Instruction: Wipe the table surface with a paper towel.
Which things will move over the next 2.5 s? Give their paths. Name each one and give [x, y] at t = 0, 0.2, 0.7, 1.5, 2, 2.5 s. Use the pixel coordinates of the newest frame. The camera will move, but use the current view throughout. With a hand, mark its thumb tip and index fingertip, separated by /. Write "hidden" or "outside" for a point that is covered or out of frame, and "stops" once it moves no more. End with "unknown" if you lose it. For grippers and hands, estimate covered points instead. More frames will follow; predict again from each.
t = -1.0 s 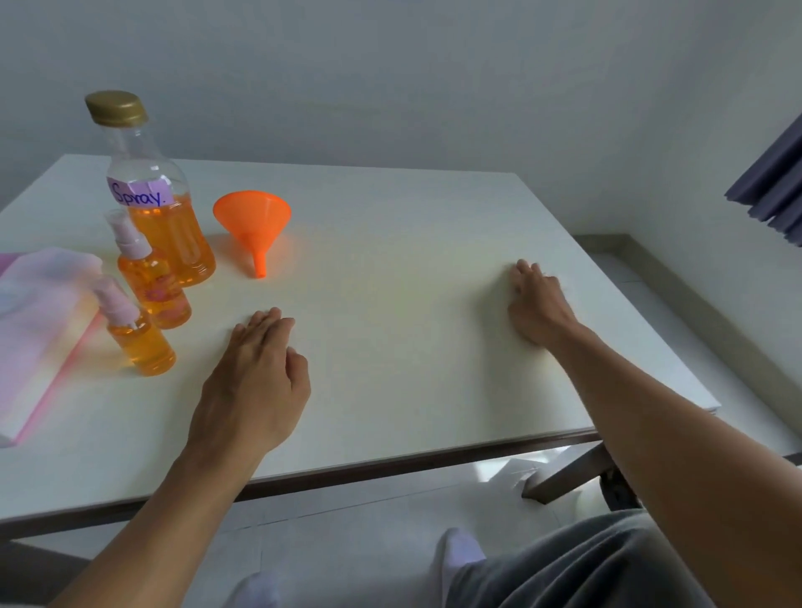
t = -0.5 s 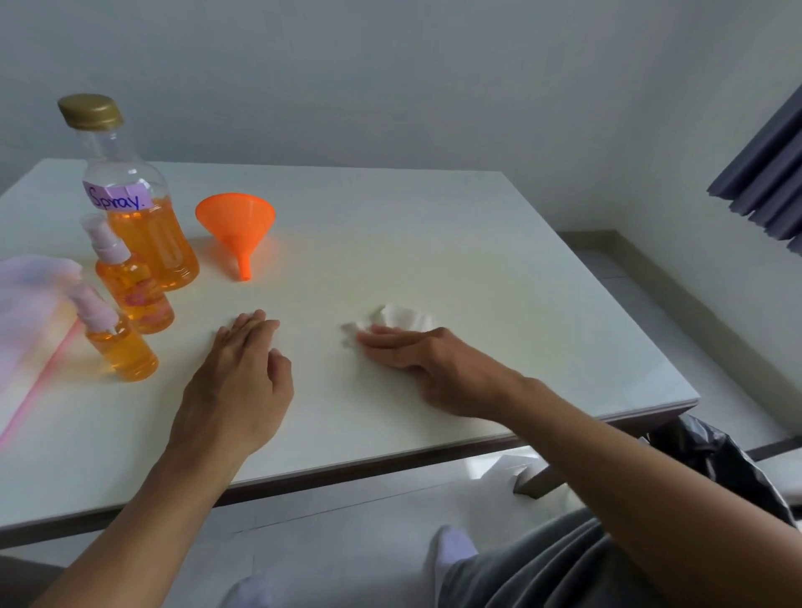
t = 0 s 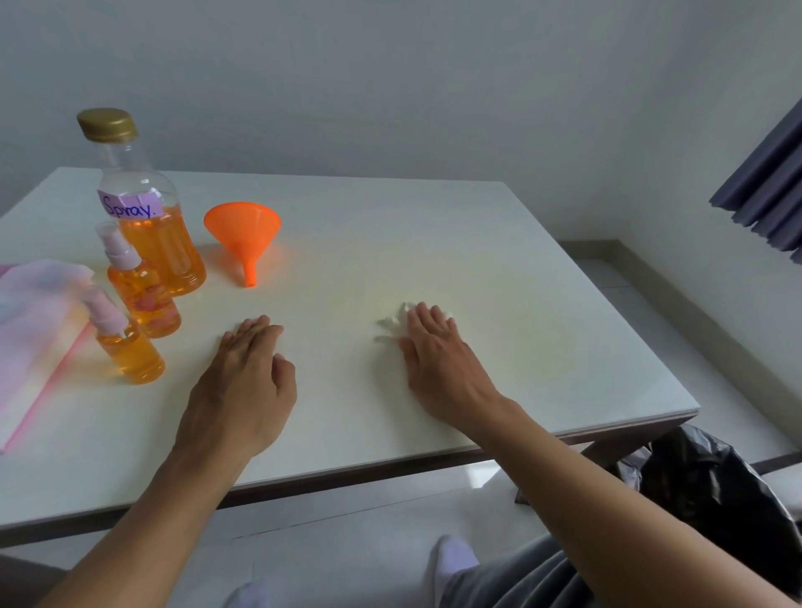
crumpled white paper towel: [411, 318] [377, 317] hidden hidden hidden hidden
right hand: [404, 339]/[402, 304] [406, 343]/[368, 312] [476, 283]/[474, 268] [455, 340]/[441, 291] [486, 301]/[488, 275] [433, 358]/[371, 324]

